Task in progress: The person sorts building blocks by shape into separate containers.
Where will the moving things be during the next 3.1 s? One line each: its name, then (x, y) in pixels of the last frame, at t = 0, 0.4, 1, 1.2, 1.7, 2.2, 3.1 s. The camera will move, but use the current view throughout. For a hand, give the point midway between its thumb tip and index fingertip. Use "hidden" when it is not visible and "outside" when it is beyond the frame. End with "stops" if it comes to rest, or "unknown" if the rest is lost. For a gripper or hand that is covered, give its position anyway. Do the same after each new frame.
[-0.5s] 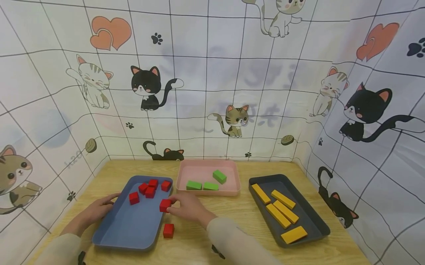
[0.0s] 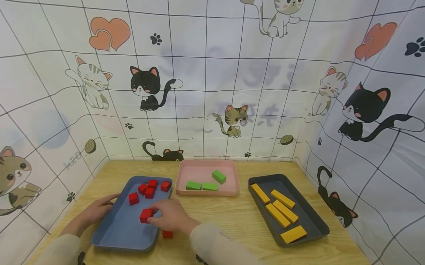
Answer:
red cube block: (146, 216) (151, 233) stops
red cube block: (168, 233) (168, 233) (168, 233) (168, 233) (168, 233) (169, 230) (171, 212)
right hand: (151, 215) (151, 215) (167, 214) (170, 218) (169, 228) (172, 231) (172, 214)

